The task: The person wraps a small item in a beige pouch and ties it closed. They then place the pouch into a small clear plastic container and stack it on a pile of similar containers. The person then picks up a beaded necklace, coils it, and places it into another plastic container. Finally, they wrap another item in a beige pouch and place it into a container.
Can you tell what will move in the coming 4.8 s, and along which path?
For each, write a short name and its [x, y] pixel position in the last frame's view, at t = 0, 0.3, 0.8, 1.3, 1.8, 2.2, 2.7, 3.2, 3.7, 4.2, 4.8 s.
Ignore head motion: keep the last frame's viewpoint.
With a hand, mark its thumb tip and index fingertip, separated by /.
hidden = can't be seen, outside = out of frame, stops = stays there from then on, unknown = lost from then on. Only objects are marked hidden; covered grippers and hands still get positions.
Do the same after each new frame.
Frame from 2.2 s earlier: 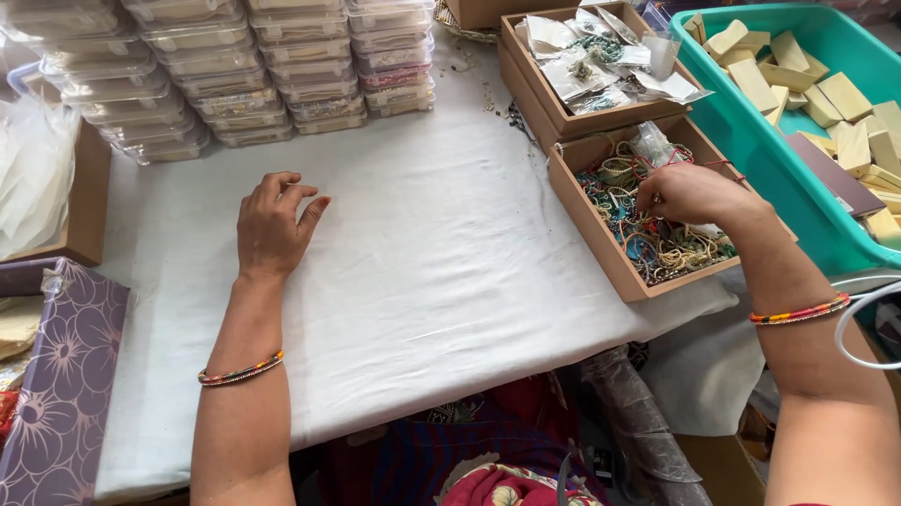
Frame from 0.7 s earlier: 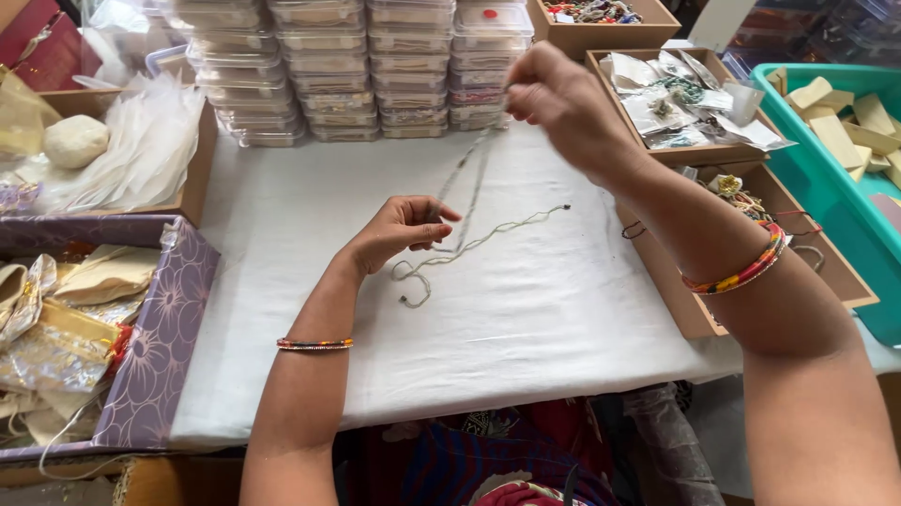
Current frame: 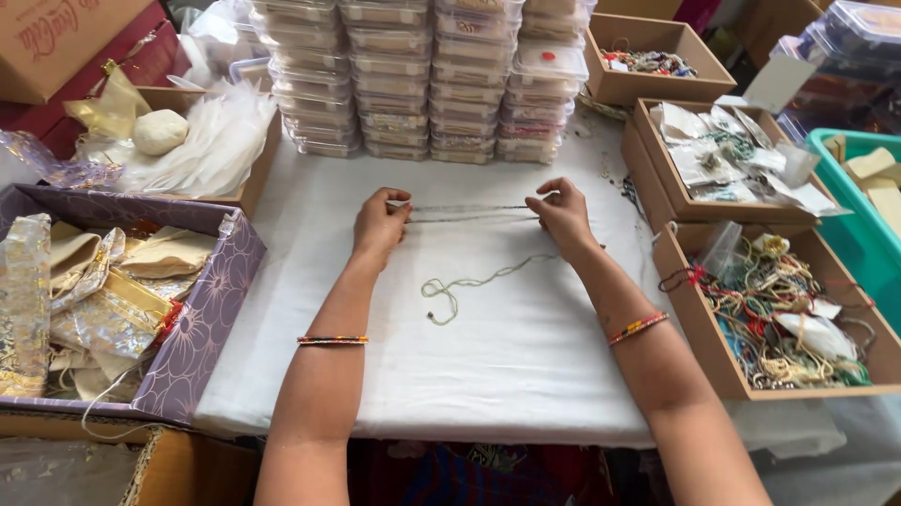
dark green beaded necklace: [467, 214] [466, 218] [485, 221] [485, 221] [481, 222] [482, 210] [489, 196] [501, 213] [462, 194] [475, 207] [495, 198]
thin light green bead strand: [465, 282] [465, 282] [502, 200] [479, 186] [484, 209] [485, 192] [493, 173] [506, 194] [464, 174] [470, 205] [508, 167]
left hand: [413, 205]/[410, 198] [408, 207]/[403, 205] [475, 226]/[482, 222] [372, 185]/[360, 206] [432, 220]/[435, 208] [408, 207]/[420, 200] [420, 187]/[422, 188] [485, 186]/[475, 196] [381, 139]/[388, 168] [418, 169]/[423, 176] [445, 174]/[428, 202]
right hand: [526, 199]/[537, 193] [515, 218]/[524, 205] [517, 198]/[517, 194] [559, 191]/[559, 187] [500, 218]/[498, 203] [505, 203]/[507, 195] [524, 186]/[523, 179] [486, 199]/[487, 197] [502, 184]/[486, 194] [517, 191]/[516, 174] [542, 158]/[527, 178]

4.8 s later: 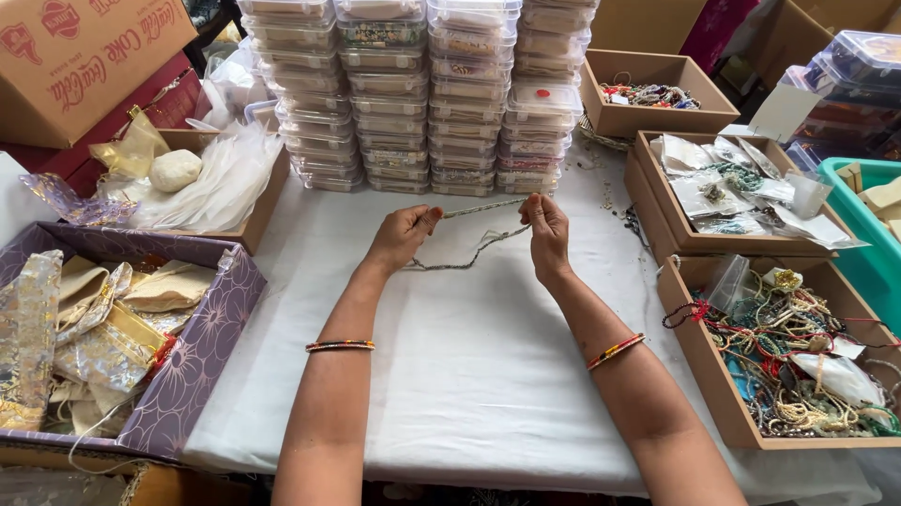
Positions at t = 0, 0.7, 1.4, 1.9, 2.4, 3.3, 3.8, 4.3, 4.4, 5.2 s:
dark green beaded necklace: [472, 239] [457, 264] [473, 250] [468, 253] [458, 244] [456, 229] [463, 248] [457, 235] [455, 240] [468, 229]
thin light green bead strand: [479, 211] [457, 264] [488, 245] [476, 255] [482, 245] [459, 215] [466, 248] [460, 228] [457, 235] hidden
left hand: [441, 211]/[426, 237] [464, 230]/[454, 244] [464, 235]/[454, 248] [461, 233]/[464, 247] [451, 209]/[462, 217] [451, 205]/[467, 206] [463, 231]/[468, 247] [453, 206]/[461, 228] [457, 212]/[455, 237] [468, 223]/[465, 230]
right hand: [537, 193]/[523, 212] [464, 236]/[456, 232] [478, 243]/[484, 210] [478, 237]/[472, 230] [459, 258]/[471, 257] [473, 237]/[470, 249] [475, 234]/[487, 234] [475, 234]/[477, 248] [471, 238]/[480, 249] [462, 257]/[468, 251]

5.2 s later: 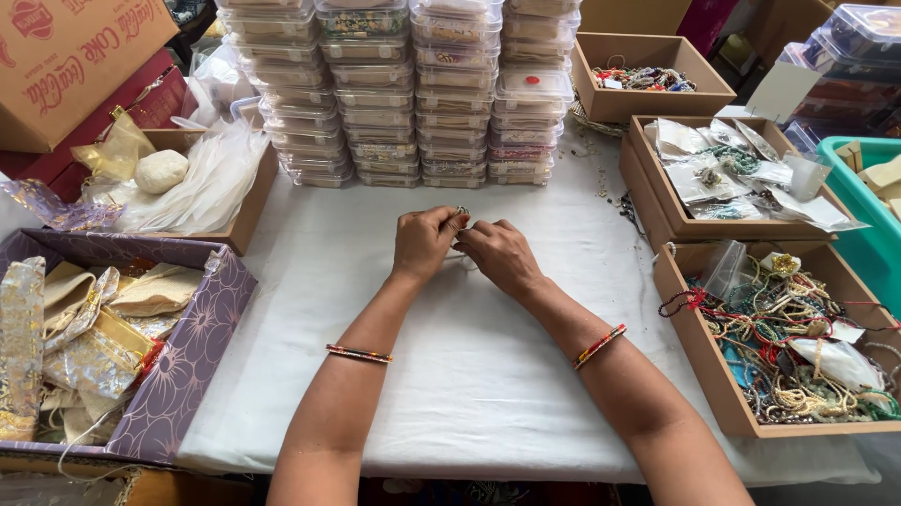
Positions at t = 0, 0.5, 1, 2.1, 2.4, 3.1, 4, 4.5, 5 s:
left hand: [464, 212]/[461, 219] [479, 231]/[461, 241] [451, 197]/[462, 221] [459, 217]/[452, 215] [462, 225]/[469, 228] [464, 233]/[466, 232] [457, 229]/[466, 219] [464, 236]/[468, 222] [458, 225]/[460, 216]
right hand: [459, 246]/[465, 241] [477, 225]/[481, 221] [480, 225]/[488, 221] [465, 241]/[467, 234] [477, 228]/[473, 227] [468, 232]/[467, 228] [470, 233]/[467, 227] [482, 221]/[477, 216] [479, 223]/[472, 212]

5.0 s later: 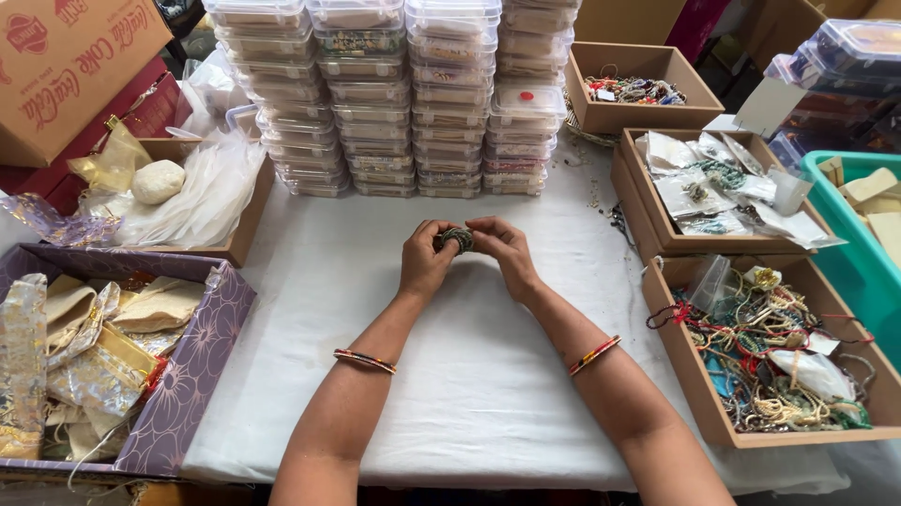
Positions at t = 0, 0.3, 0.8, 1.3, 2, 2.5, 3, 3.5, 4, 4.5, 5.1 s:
dark green beaded necklace: [455, 239] [455, 235] [449, 235] [463, 227] [465, 215] [448, 212] [467, 223] [465, 228] [470, 230] [462, 223] [468, 233]
left hand: [455, 239]/[457, 229] [454, 234]/[458, 230] [448, 236]/[452, 221] [461, 215]/[464, 209] [466, 218]/[461, 216] [446, 204]/[443, 206] [468, 219]/[467, 216] [475, 231]/[473, 220] [466, 229]/[469, 208] [458, 218]/[461, 206] [467, 229]/[472, 220]
right hand: [476, 236]/[468, 225] [461, 244]/[466, 230] [461, 243]/[464, 229] [470, 227]/[468, 215] [472, 221]/[479, 200] [464, 238]/[468, 232] [467, 225]/[468, 219] [479, 224]/[479, 219] [482, 217]/[482, 213] [478, 222]/[472, 218] [482, 223]/[476, 217]

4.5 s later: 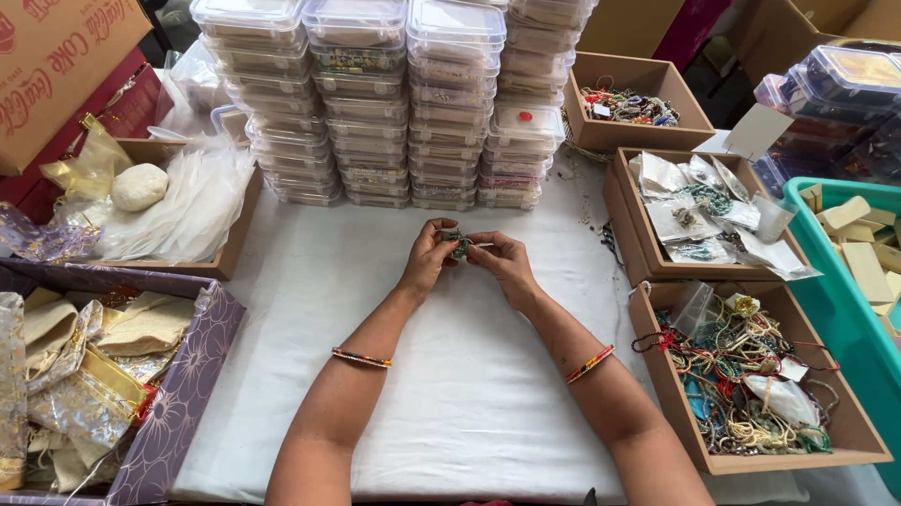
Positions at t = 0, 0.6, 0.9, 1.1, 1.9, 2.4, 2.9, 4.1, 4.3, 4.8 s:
dark green beaded necklace: [458, 245] [464, 256] [461, 249] [467, 254] [476, 263] [477, 265] [465, 262] stops
left hand: [454, 239]/[456, 227] [463, 252]/[468, 243] [470, 250]/[469, 243] [487, 254]/[481, 230] outside outside [363, 185]/[281, 139] [187, 169]/[199, 159] [187, 164]/[203, 150] [162, 158]/[151, 167]

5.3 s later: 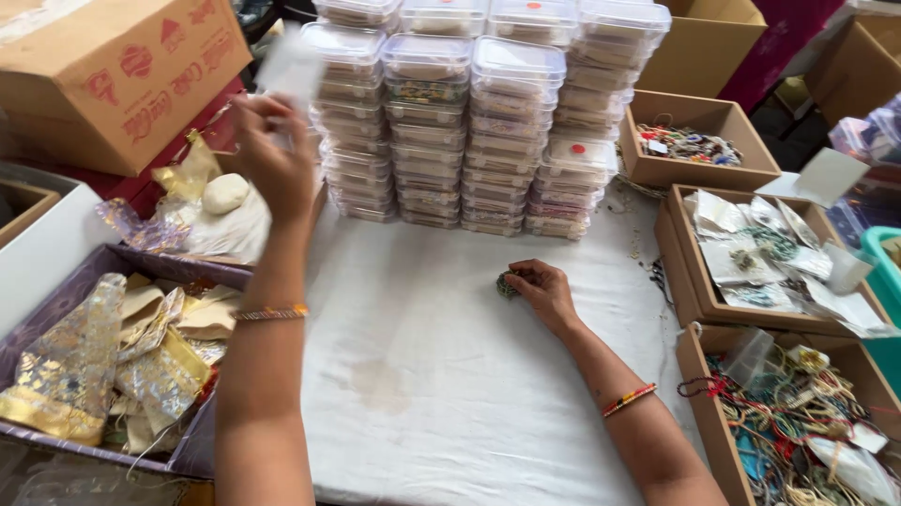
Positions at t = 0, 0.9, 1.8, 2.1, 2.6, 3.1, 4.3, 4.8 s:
dark green beaded necklace: [507, 285] [500, 257] [504, 268] [505, 272] [503, 273] [503, 272] [506, 267] [514, 260]
small clear plastic bag: [289, 73] [484, 245] [490, 245] [481, 251] [480, 254] [483, 251] [495, 268] [495, 270]
left hand: [304, 115]/[294, 120] [493, 255]/[485, 224] [498, 263]/[498, 251] [494, 295]/[500, 226] [479, 251]/[487, 228] [488, 243]/[491, 235] [497, 293]/[506, 246] [505, 289]/[503, 255]
right hand: [509, 277]/[510, 266] [503, 263]/[502, 249] [503, 273]/[503, 264] [515, 274]/[502, 261] [507, 268]/[503, 256] [505, 271]/[503, 256] [512, 275]/[496, 264] [523, 259]/[523, 250]

